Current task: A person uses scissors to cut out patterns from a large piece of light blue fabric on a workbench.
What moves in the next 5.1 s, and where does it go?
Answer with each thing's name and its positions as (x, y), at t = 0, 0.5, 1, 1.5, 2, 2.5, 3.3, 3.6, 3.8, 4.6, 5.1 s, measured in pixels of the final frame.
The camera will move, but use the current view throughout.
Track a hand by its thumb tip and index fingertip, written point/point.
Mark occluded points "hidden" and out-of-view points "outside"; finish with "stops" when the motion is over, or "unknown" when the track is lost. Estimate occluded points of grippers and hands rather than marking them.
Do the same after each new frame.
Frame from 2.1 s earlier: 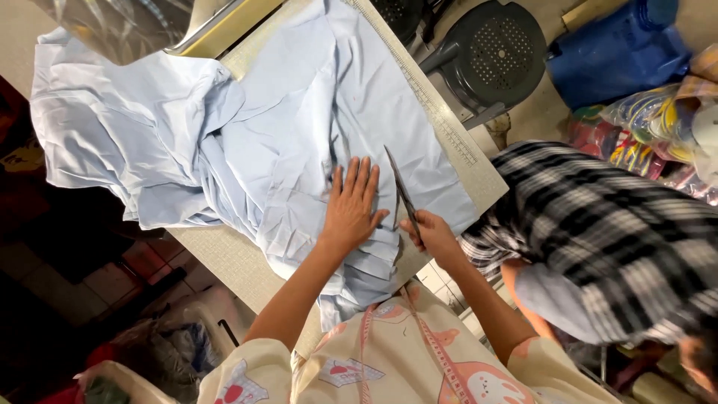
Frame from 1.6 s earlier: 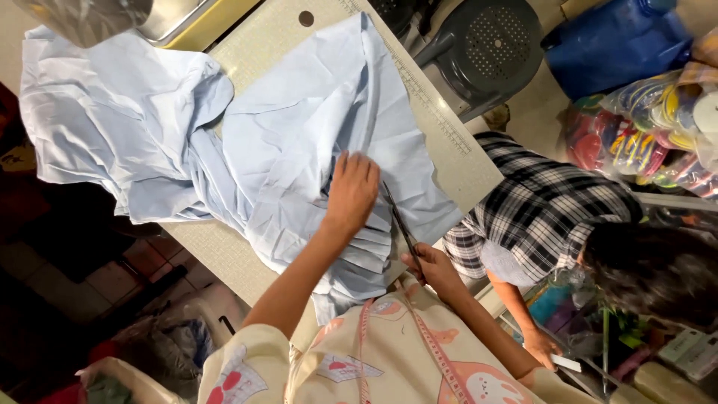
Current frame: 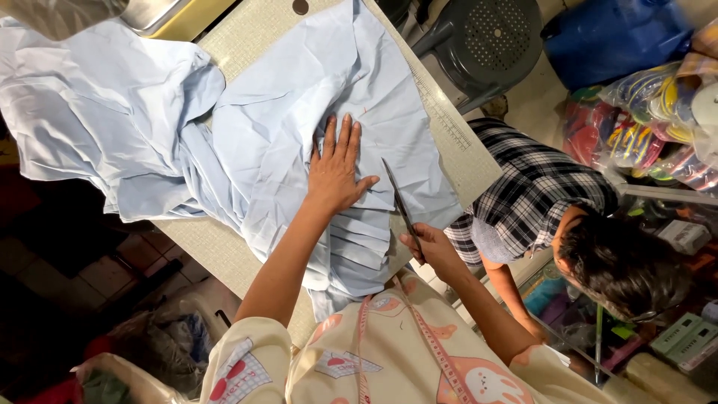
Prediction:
black metal scissors: (402, 209) (397, 198) (397, 199) (396, 188) (397, 187) (395, 180) (392, 175) (388, 165) (388, 166) (397, 175) (402, 177)
left hand: (377, 177)/(357, 125) (376, 177)/(357, 125) (376, 177)/(357, 124) (377, 177)/(358, 123) (378, 177)/(358, 123) (378, 177)/(357, 124) (378, 179)/(358, 123) (378, 180)/(358, 124) (378, 180)/(358, 124) (351, 91)/(356, 78) (371, 156)/(343, 103)
right hand: (399, 236)/(409, 242) (393, 221)/(404, 231) (392, 224)/(402, 231) (390, 208)/(401, 220) (392, 209)/(403, 219) (389, 205)/(403, 213) (387, 199)/(399, 207) (382, 184)/(394, 197) (383, 189)/(394, 199) (395, 204)/(408, 212) (401, 199)/(414, 210)

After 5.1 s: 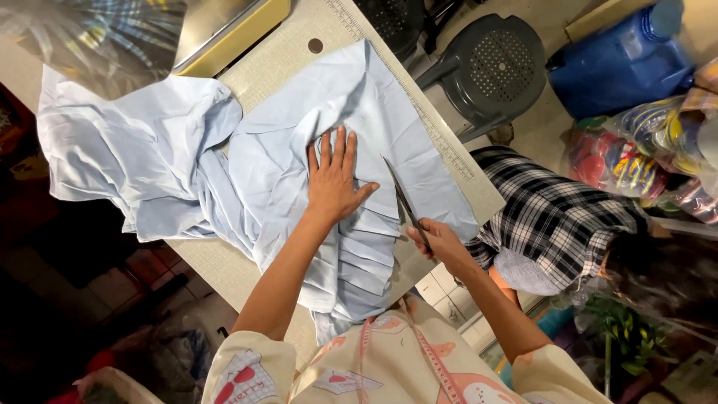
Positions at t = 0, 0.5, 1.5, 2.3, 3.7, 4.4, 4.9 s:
black metal scissors: (406, 206) (399, 199) (395, 194) (391, 185) (468, 303) (368, 108) (399, 128)
light blue fabric: (269, 183) (267, 184) hidden (268, 182) (249, 233) (262, 252) (263, 276)
right hand: (405, 228)/(418, 239) (400, 221)/(412, 229) (397, 218)/(410, 225) (392, 207)/(406, 216) (496, 290)/(488, 286) (394, 105)/(397, 97) (363, 200)/(356, 199)

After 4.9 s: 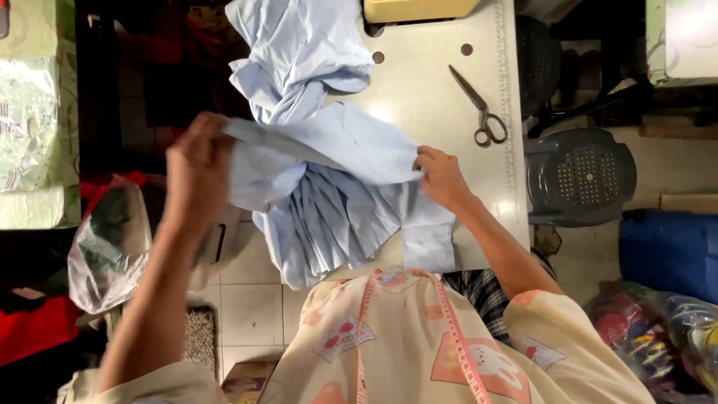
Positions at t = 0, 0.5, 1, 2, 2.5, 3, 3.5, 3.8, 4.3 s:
light blue fabric: (325, 157) (320, 134) (387, 135) (369, 121) (363, 118) (357, 111) (364, 115) (369, 113) (369, 109)
left hand: (229, 135)/(233, 125) (138, 71)/(163, 42) (459, 38)/(502, 34) (409, 107)/(406, 65) (423, 116)/(433, 85) (423, 113)/(433, 79) (434, 105)/(442, 76) (432, 108)/(440, 71) (439, 114)/(441, 93)
right hand: (421, 174)/(417, 169) (474, 207)/(467, 207) (506, 188)/(497, 183) (498, 134)/(512, 115) (455, 201)/(475, 186) (402, 209)/(424, 187) (336, 236)/(341, 209) (350, 239)/(361, 204) (505, 160)/(501, 145)

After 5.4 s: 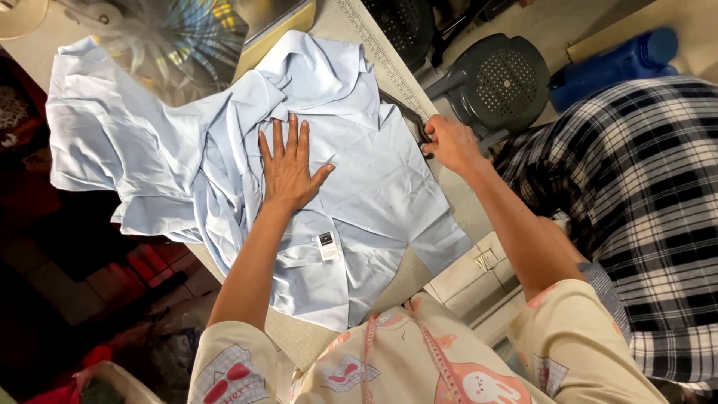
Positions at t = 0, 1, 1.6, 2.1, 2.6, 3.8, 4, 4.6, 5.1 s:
black metal scissors: (415, 121) (440, 283) (434, 297) (420, 275) (417, 267) (417, 264) (418, 266) (414, 257) (413, 253)
light blue fabric: (264, 180) (285, 179) (291, 183) (284, 186) (277, 188) stops
left hand: (334, 164)/(306, 122) (373, 146)/(359, 106) (378, 185)/(369, 160) (382, 209)/(363, 166) stops
right hand: (425, 148)/(429, 134) (443, 312)/(450, 322) (439, 323)/(444, 332) (420, 301)/(423, 306) (417, 295)/(422, 300) (419, 290)/(423, 299) (418, 294)/(424, 300) (417, 284)/(423, 292) (416, 279)/(424, 289)

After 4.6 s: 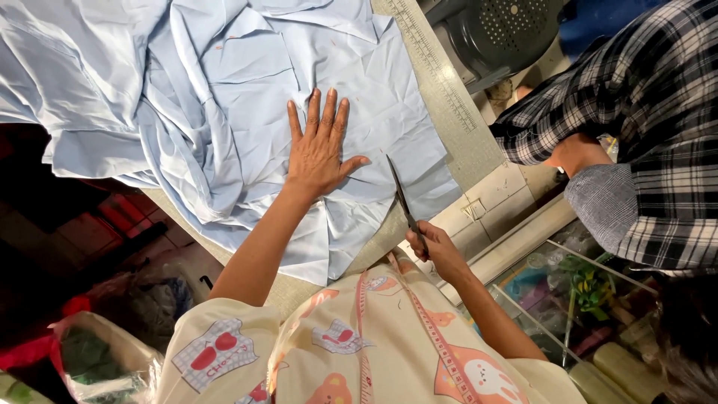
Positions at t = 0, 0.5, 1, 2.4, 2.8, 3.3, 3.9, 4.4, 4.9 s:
black metal scissors: (404, 205) (403, 201) (405, 201) (399, 178) (397, 176) (393, 163) (392, 154) stops
light blue fabric: (241, 126) (241, 126) (240, 123) (237, 119) (235, 120) (232, 118) (231, 114) stops
right hand: (406, 234)/(412, 241) (405, 229)/(413, 239) (404, 231)/(414, 237) (401, 205)/(409, 214) (398, 207)/(408, 211) (392, 191)/(401, 199) (389, 180)/(400, 190) stops

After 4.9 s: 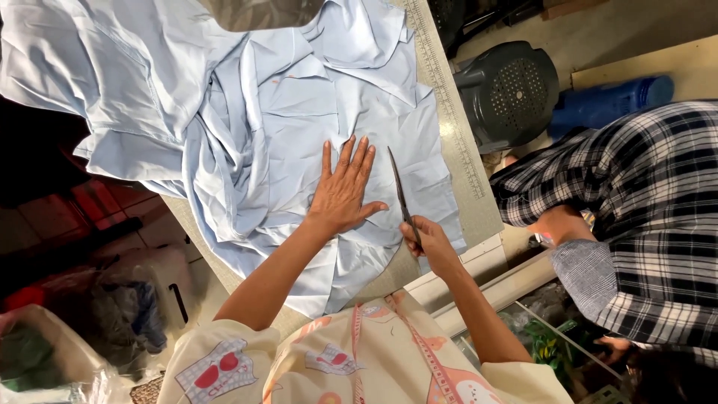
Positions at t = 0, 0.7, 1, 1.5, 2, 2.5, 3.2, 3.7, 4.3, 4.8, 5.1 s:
black metal scissors: (403, 202) (401, 208) (404, 237) (403, 249) (402, 248) (405, 239) (404, 236) (406, 238) (404, 232) (405, 220) (407, 222)
left hand: (390, 206)/(374, 148) (387, 216)/(377, 160) (391, 251)/(387, 197) (381, 113)/(382, 89) (383, 185)/(384, 150) (378, 197)/(375, 143) stops
right hand: (400, 225)/(407, 236) (397, 232)/(405, 240) (400, 264)/(407, 272) (398, 276)/(404, 284) (398, 275)/(403, 284) (402, 260)/(406, 273) (403, 260)/(409, 271) (403, 261)/(408, 274) (398, 257)/(404, 266) (401, 240)/(406, 252) (404, 241)/(408, 255)

